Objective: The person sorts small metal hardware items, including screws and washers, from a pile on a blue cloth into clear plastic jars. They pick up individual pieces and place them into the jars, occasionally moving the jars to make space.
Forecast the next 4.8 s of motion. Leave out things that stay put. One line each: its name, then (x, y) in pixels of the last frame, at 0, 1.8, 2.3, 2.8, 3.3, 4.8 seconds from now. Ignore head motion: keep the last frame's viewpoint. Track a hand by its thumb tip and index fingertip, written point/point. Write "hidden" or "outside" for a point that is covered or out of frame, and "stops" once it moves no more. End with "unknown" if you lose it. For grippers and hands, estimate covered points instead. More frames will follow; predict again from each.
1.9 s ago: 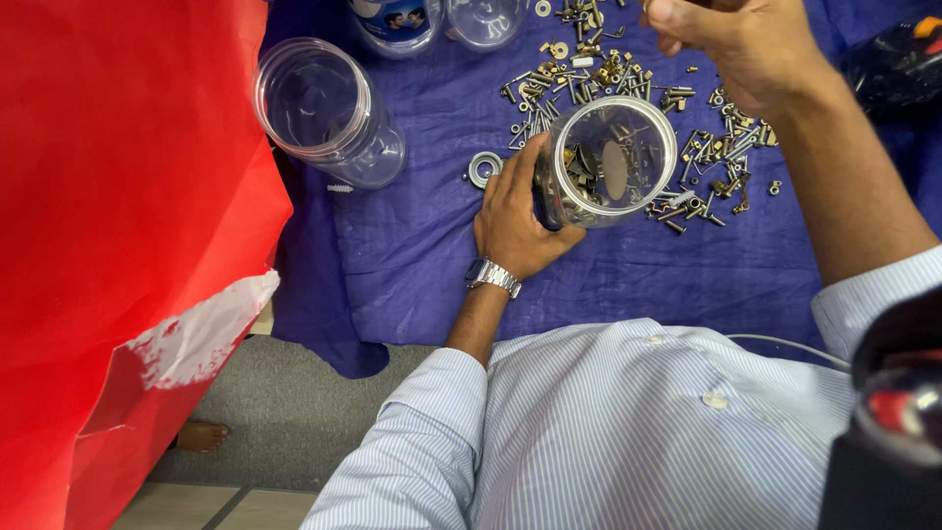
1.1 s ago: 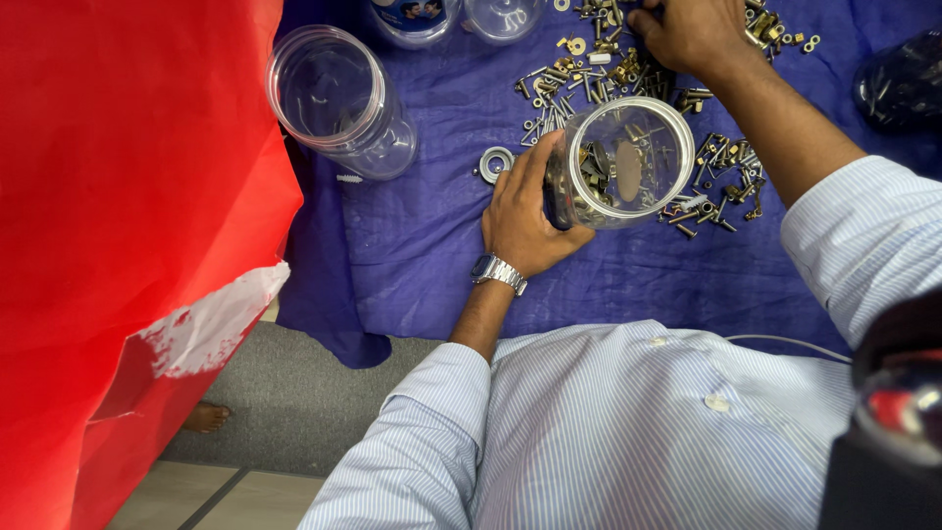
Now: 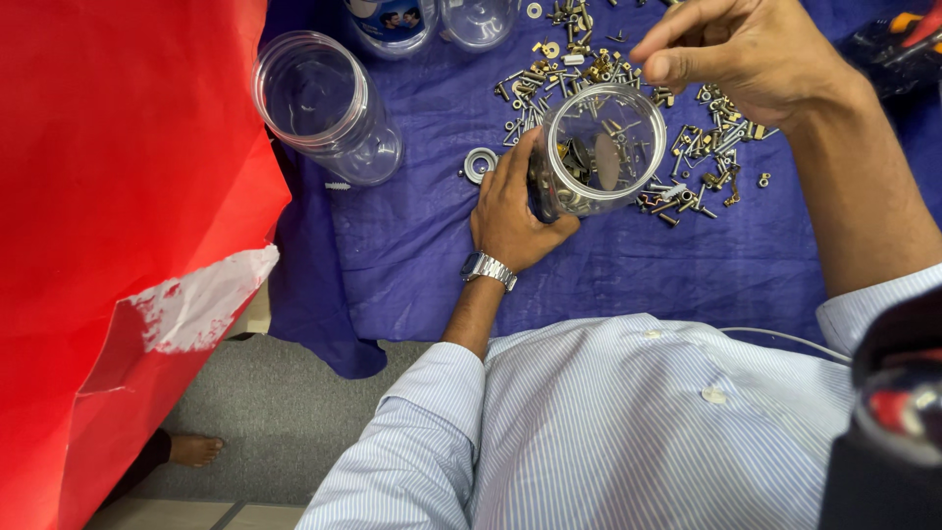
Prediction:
clear plastic jar with flat metal pieces: (593, 153) (598, 158) (596, 156) (598, 157) (592, 157) (588, 171)

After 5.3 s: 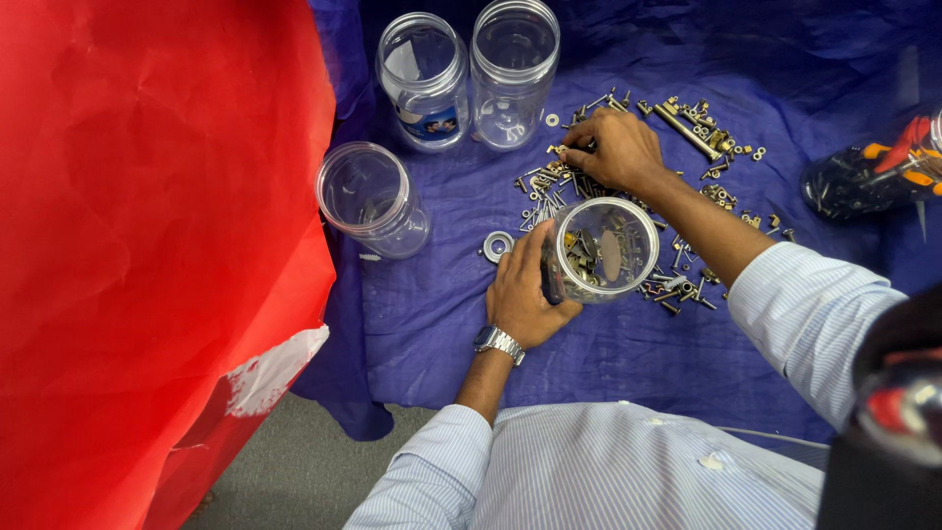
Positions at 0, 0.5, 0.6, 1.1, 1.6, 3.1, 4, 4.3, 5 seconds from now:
flat metal washer: (562, 152) (582, 145) (600, 128) hidden hidden hidden hidden hidden hidden
right hand: (567, 157)/(570, 143) (582, 143)/(592, 137) (604, 131)/(610, 122) (631, 203)/(620, 191) (610, 142)/(601, 144) (546, 188)/(532, 175) (550, 186)/(555, 179) (601, 170)/(603, 162) (658, 222)/(643, 224)

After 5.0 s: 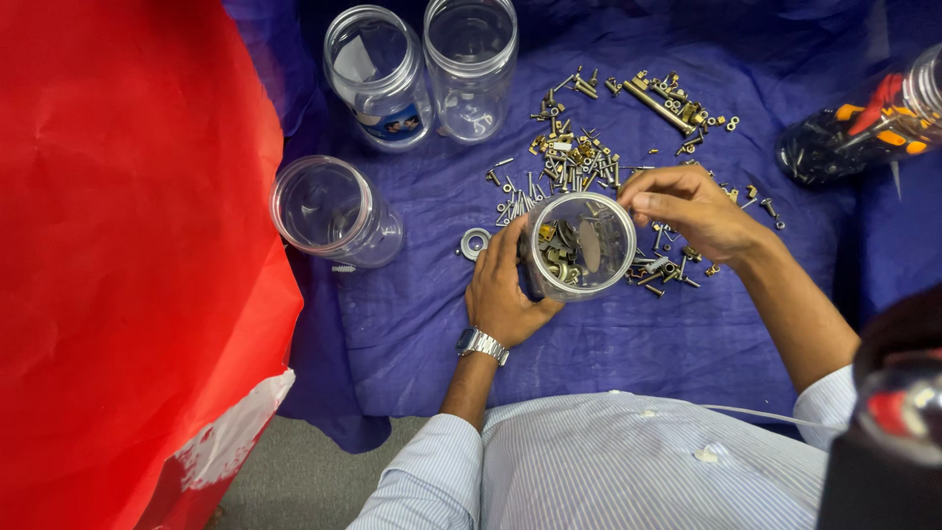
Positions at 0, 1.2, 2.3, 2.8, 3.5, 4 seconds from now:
clear plastic jar with flat metal pieces: (575, 247) (570, 230) (552, 231) (546, 228) (547, 230) (557, 235)
flat silver metal tab: (656, 265) (656, 265) (667, 256) (655, 252) (671, 238) hidden
left hand: (568, 293)/(524, 213) (559, 290)/(519, 214) (539, 295)/(495, 220) (536, 295)/(492, 219) (538, 297)/(495, 221) (543, 301)/(500, 223)
right hand: (636, 203)/(621, 206) (664, 207)/(661, 188) (667, 235)/(665, 223) (657, 271)/(665, 236) (663, 244)/(662, 235) (626, 247)/(615, 209)

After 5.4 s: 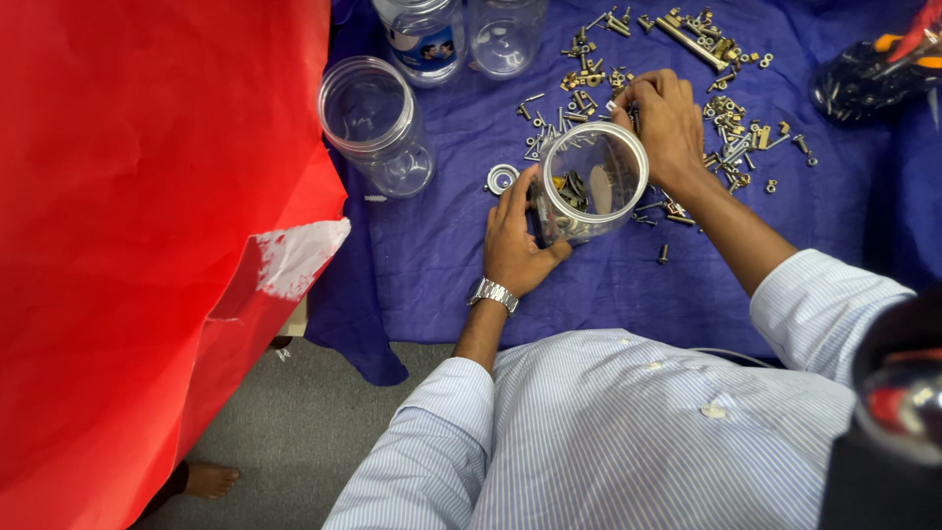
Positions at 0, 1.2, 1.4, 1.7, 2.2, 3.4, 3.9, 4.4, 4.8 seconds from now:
clear plastic jar with flat metal pieces: (586, 184) (570, 178) (590, 189) (701, 153) (879, 168) outside stops
plain clear plastic jar: (505, 29) (505, 29) (505, 29) (505, 29) (505, 29) (505, 29) (505, 29) (505, 29) outside
left hand: (563, 249)/(532, 165) (551, 246)/(518, 161) (554, 259)/(534, 164) (547, 249)/(542, 194) (553, 244)/(545, 202) (554, 201)/(540, 172) (549, 176)/(537, 140) (556, 58)/(465, 25) (561, 18)/(442, 10)
right hand: (616, 113)/(624, 105) (601, 237)/(609, 130) (572, 254)/(595, 127) (666, 196)/(719, 106) (843, 199)/outside (788, 178)/(830, 137) (704, 181)/(703, 175) (676, 199)/(673, 189) (662, 204)/(669, 177)

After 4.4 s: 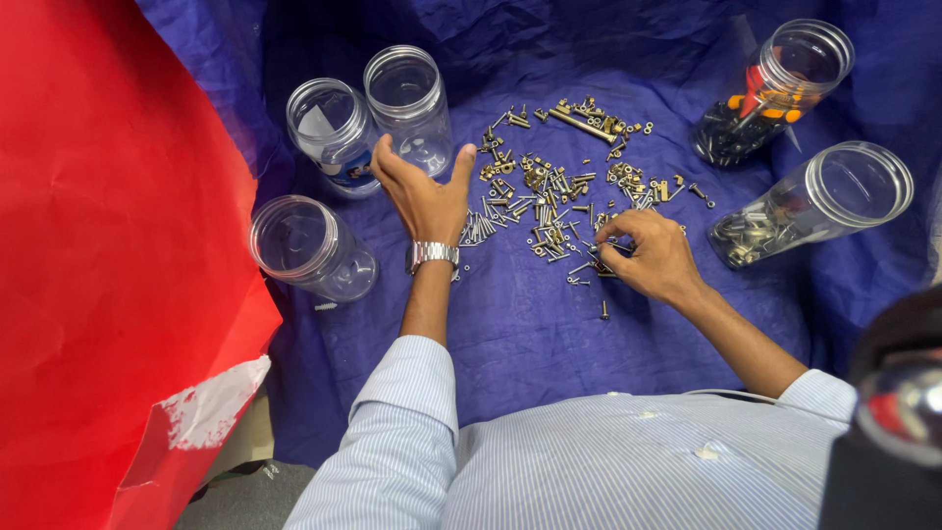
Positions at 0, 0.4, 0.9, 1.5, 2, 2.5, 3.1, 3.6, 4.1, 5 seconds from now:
plain clear plastic jar: (411, 110) (411, 100) (482, 163) (505, 261) (510, 250) (520, 244) (509, 247) (513, 241) (520, 238) (516, 233)
left hand: (473, 151)/(388, 137) (472, 115)/(368, 125) (516, 204)/(427, 149) (541, 296)/(455, 230) (546, 277)/(470, 212) (550, 278)/(484, 204) (535, 282)/(477, 205) (540, 276)/(481, 201) (542, 272)/(485, 196) (541, 268)/(481, 195)
right hand: (608, 250)/(604, 241) (597, 256)/(598, 231) (590, 243)/(592, 215) (580, 225)/(577, 212) (586, 198)/(579, 191) (577, 176)/(565, 161) (567, 209)/(575, 200) (572, 189)/(578, 185) (577, 181)/(574, 174) (591, 154)/(587, 149)

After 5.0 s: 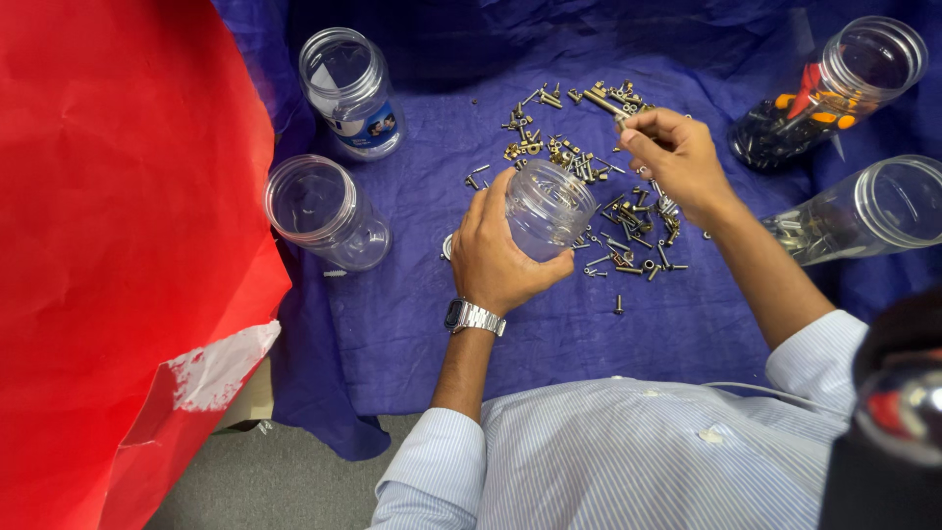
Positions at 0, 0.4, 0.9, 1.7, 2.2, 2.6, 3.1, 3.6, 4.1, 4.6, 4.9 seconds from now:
right hand: (624, 139)/(619, 133) (608, 169)/(600, 155) (606, 183)/(612, 175) (592, 188)/(594, 173) (604, 163)/(599, 152) (591, 184)/(589, 162) (590, 186)/(592, 176) (610, 157)/(608, 153) (592, 170)/(583, 143) (601, 174)/(604, 163) (602, 178)/(603, 166)

